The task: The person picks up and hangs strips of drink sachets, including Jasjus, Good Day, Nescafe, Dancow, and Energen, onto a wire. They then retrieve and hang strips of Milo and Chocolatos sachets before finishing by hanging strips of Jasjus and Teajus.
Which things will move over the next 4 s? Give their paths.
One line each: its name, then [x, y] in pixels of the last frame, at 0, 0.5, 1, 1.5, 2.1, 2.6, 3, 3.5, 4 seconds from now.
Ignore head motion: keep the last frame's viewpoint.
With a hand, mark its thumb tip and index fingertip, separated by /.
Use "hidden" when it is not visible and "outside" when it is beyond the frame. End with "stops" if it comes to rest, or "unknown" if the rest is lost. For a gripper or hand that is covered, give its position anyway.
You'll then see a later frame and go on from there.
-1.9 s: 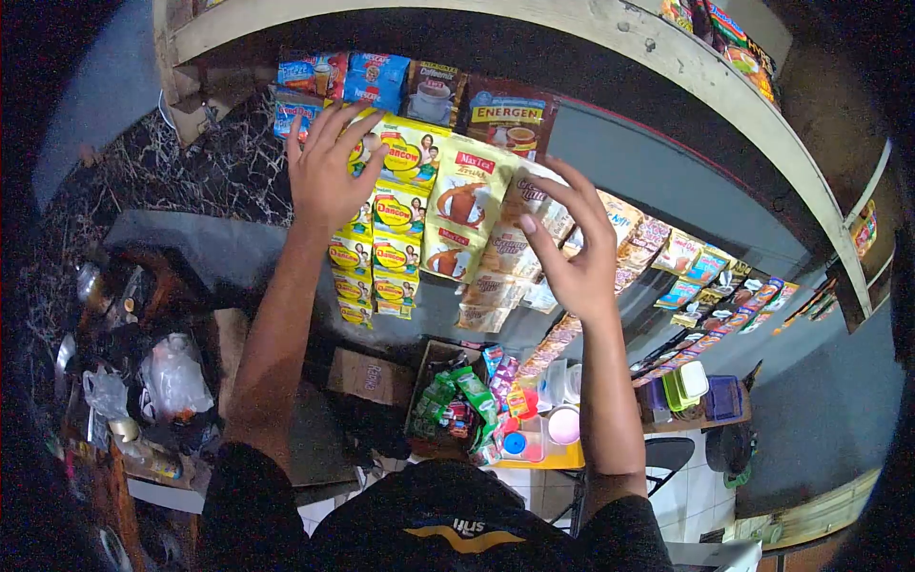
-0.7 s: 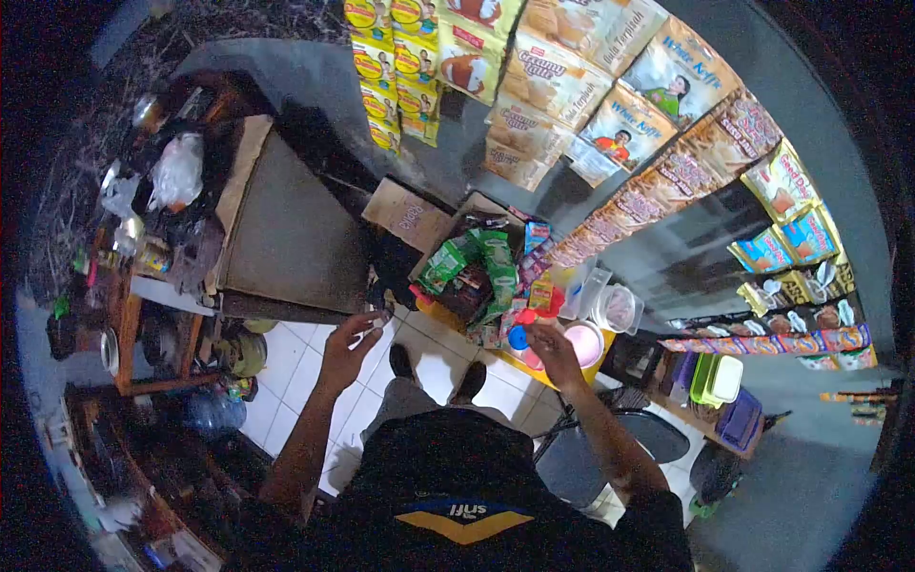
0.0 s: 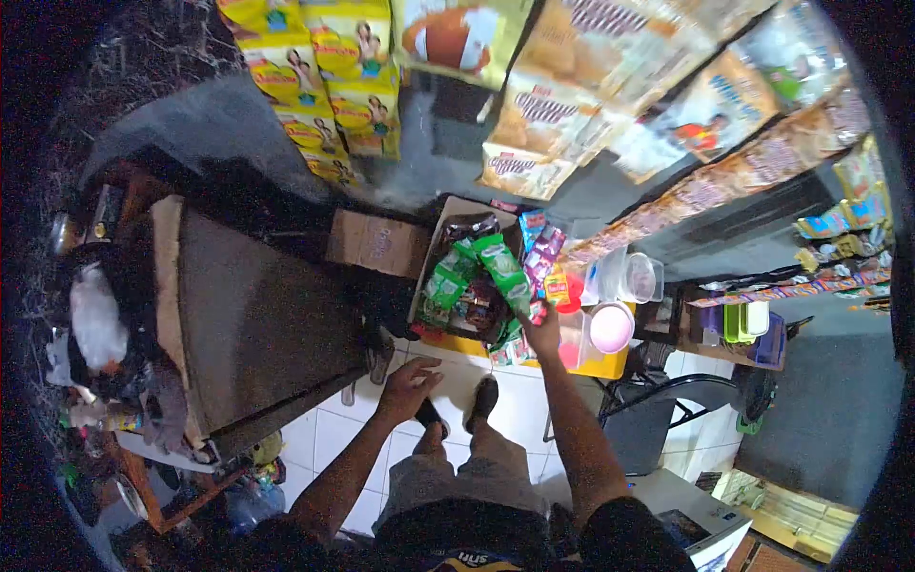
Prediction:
green Chocolatos sachet strip: [503, 275] [512, 265] [481, 346] [464, 361] [432, 370] [401, 369] [378, 379] [331, 396] [352, 430]
green Milo sachet strip: [446, 283] [446, 283] [446, 283] [446, 283] [446, 283] [446, 283] [434, 282] [427, 324] [394, 531]
left hand: [440, 378]/[437, 363] [462, 370]/[460, 359] [443, 303]/[453, 314] [454, 397]/[449, 375] [426, 368]/[418, 348] [397, 383]/[389, 369] [383, 397]/[375, 379] [334, 399]/[331, 379] [325, 381]/[389, 363]
right hand: [514, 313]/[540, 299] [543, 284]/[547, 272] [485, 390]/[485, 372] [514, 350]/[487, 358] [449, 420]/[444, 395] [441, 313]/[446, 305] [447, 304]/[451, 299] [490, 283]/[487, 288] [489, 504]/[479, 485]

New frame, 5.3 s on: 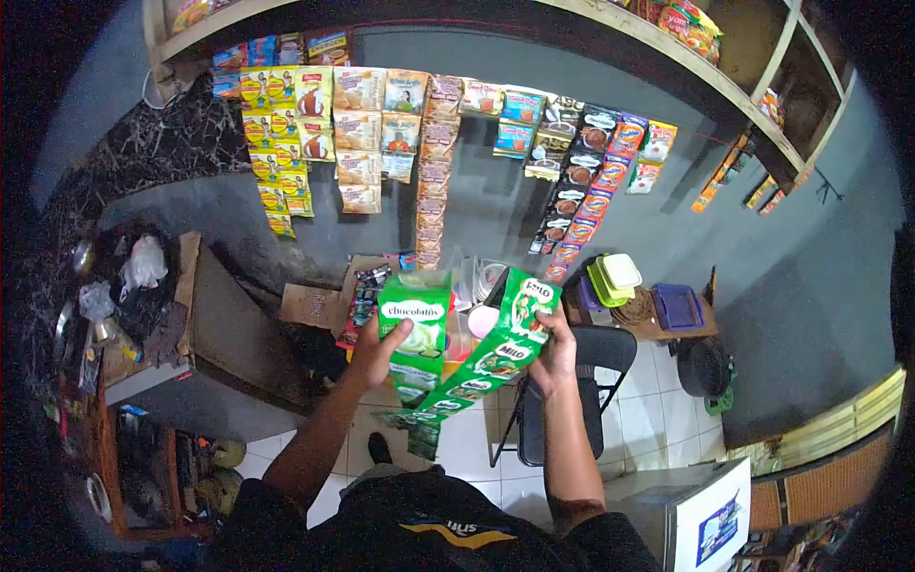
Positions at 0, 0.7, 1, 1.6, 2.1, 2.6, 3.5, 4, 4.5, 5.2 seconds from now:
green Chocolatos sachet strip: [415, 336] [390, 206] [355, 122] [354, 66] [363, 49] [376, 60] [366, 58] [373, 36] stops
green Milo sachet strip: [500, 357] [438, 277] [415, 180] [426, 58] [430, 59] [432, 66] [447, 99] [426, 98] [433, 83] [444, 100]
left hand: [408, 321]/[412, 307] [397, 194]/[403, 176] [378, 88]/[390, 81] [376, 3]/[394, 14] [386, 28]/[390, 27] [388, 33]/[380, 26] [413, 11]/[410, 7] [438, 53]/[437, 57] [440, 76]/[438, 73] [445, 63]/[445, 64]
right hand: [542, 316]/[537, 286] [431, 261]/[440, 236] [392, 182]/[415, 159] [402, 51]/[425, 43] [410, 32]/[440, 23] [415, 29]/[446, 21] [454, 23]/[478, 18] [468, 9]/[462, 21] [459, 16]/[465, 16] [446, 33]/[452, 37]

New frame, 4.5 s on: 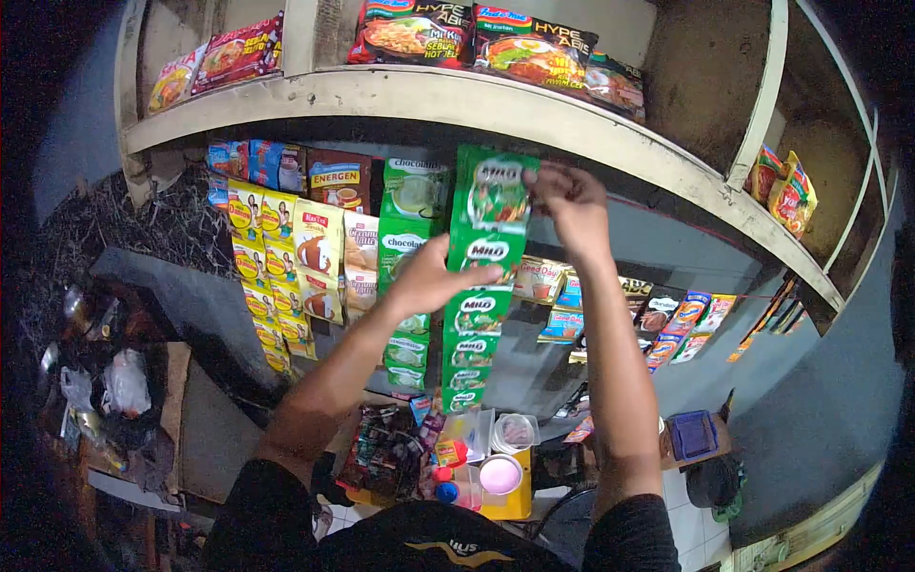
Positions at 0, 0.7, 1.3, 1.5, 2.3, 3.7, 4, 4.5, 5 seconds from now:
green Chocolatos sachet strip: [409, 236] [409, 236] [409, 236] [409, 236] [409, 236] [398, 270] [395, 274] [383, 253] [416, 188]
green Milo sachet strip: [482, 275] [491, 290] [491, 292] [500, 255] [516, 199] [481, 219] stops
left hand: [493, 268]/[489, 253] [499, 239]/[496, 233] [455, 386]/[443, 373] [465, 329]/[460, 316] [518, 255]/[524, 233] [397, 354]/[382, 330] [391, 376]/[387, 359] [357, 291]/[354, 252] [396, 202]/[377, 215]
right hand: [531, 173]/[536, 169] [505, 189]/[507, 189] [510, 180]/[519, 172] [505, 175]/[516, 162] [514, 168]/[523, 144] [439, 183]/[447, 164] [433, 182]/[448, 174] [437, 172]/[447, 165] [468, 169]/[462, 158]

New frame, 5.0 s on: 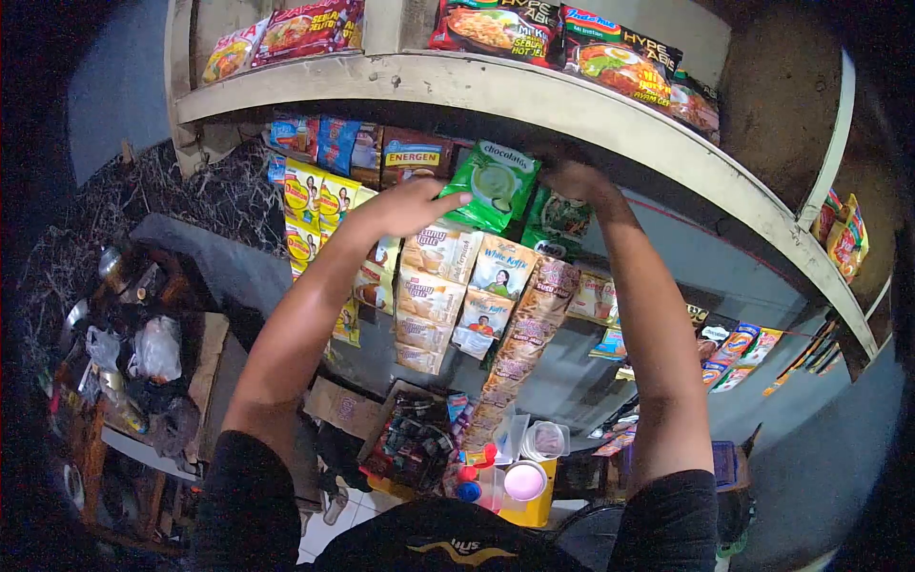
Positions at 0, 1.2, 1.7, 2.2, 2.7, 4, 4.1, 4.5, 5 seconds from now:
green Chocolatos sachet strip: [490, 189] [491, 200] [480, 198] [468, 197] [460, 185] stops
green Milo sachet strip: [558, 219] [562, 222] [551, 217] [524, 212] [514, 207] stops
left hand: [467, 200]/[443, 211] [491, 171]/[493, 160] [477, 175]/[476, 159] [457, 177]/[472, 160] [335, 143]/[338, 120] [305, 150]/[305, 118] [309, 155]/[312, 122] [303, 164]/[296, 135] [315, 184]/[309, 157]
right hand: [537, 173]/[531, 161] [578, 204]/[584, 188] [567, 200]/[570, 186] [547, 204]/[544, 180] [493, 214]/[495, 185] [354, 147]/[353, 125] [352, 149]/[352, 127] [348, 179]/[353, 150] [433, 288]/[433, 264]

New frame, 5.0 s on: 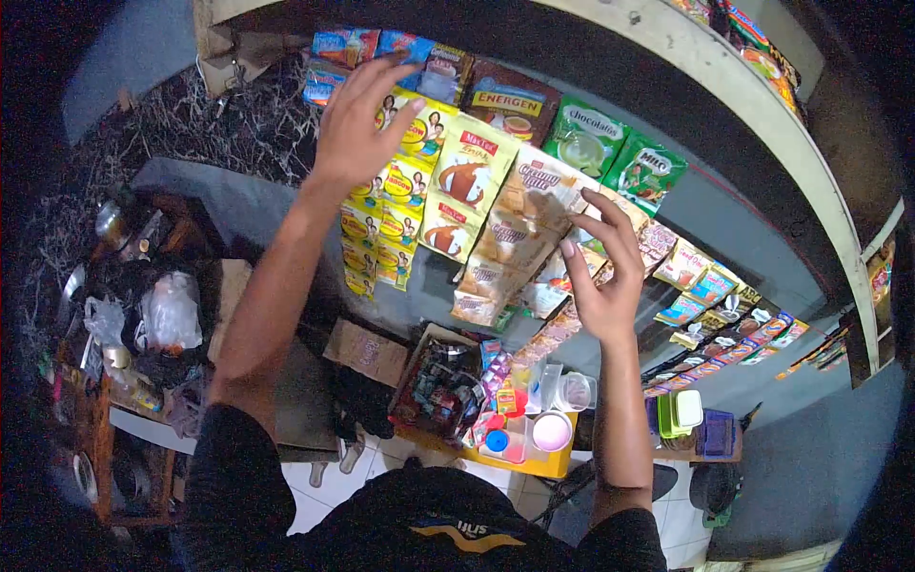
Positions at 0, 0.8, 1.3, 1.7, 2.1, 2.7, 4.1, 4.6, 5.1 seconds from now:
left hand: [415, 103]/[408, 70] [404, 66]/[409, 38] [408, 71]/[411, 35] [415, 79]/[424, 34] [423, 81]/[436, 38] [413, 75]/[415, 33] [419, 305]/[413, 285] [442, 492]/[436, 480] [468, 480]/[462, 471]
right hand: [570, 245]/[575, 219] [455, 59]/[459, 49] [444, 63]/[451, 49] [471, 82]/[485, 50] [494, 102]/[506, 71] [490, 102]/[502, 60] [530, 352]/[529, 341] [540, 499]/[541, 485] [494, 505]/[494, 491]

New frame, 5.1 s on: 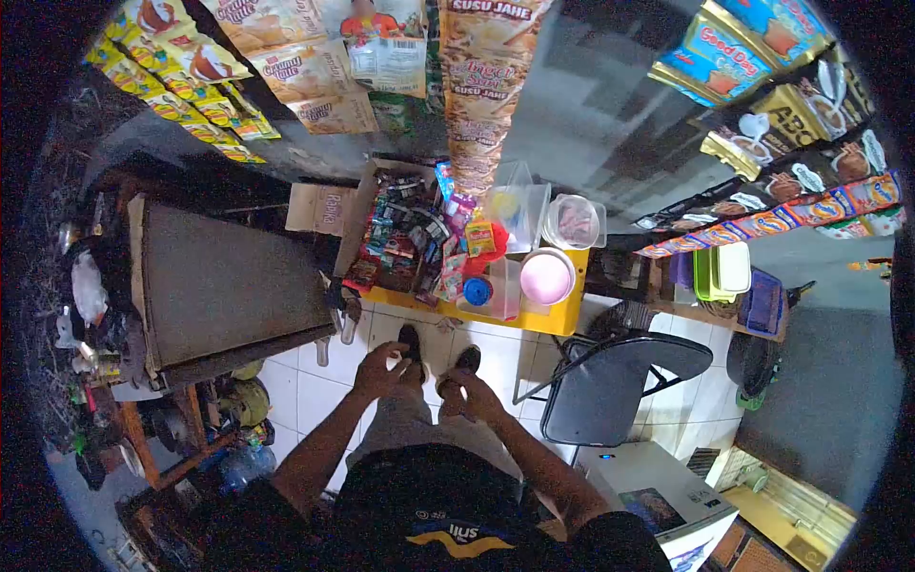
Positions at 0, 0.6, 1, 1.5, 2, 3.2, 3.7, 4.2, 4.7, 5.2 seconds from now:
white and green Teajus sachet strip: [448, 325] [448, 325] [448, 325] [463, 321] [475, 375] [502, 389] [498, 378] [502, 413] [575, 503] outside
pink Jasjus sachet strip: [450, 277] [450, 277] [450, 277] [450, 277] [450, 277] [452, 263] [444, 267] [457, 331] [556, 427] [629, 527]
left hand: [410, 362]/[405, 348] [396, 357]/[394, 348] [428, 355]/[429, 344] [462, 325]/[466, 318] [470, 369]/[470, 361] [464, 295]/[454, 289] [447, 284]/[443, 277] [445, 318]/[449, 315] [538, 440]/[546, 431] [620, 545]/[638, 525]
right hand: [446, 395]/[447, 375] [438, 358]/[442, 351] [448, 366]/[452, 359] [476, 385]/[477, 383] [477, 383]/[488, 371] [508, 386]/[503, 383] [486, 395]/[500, 380] [498, 418]/[520, 396] [573, 514]/[584, 489] outside/[672, 563]

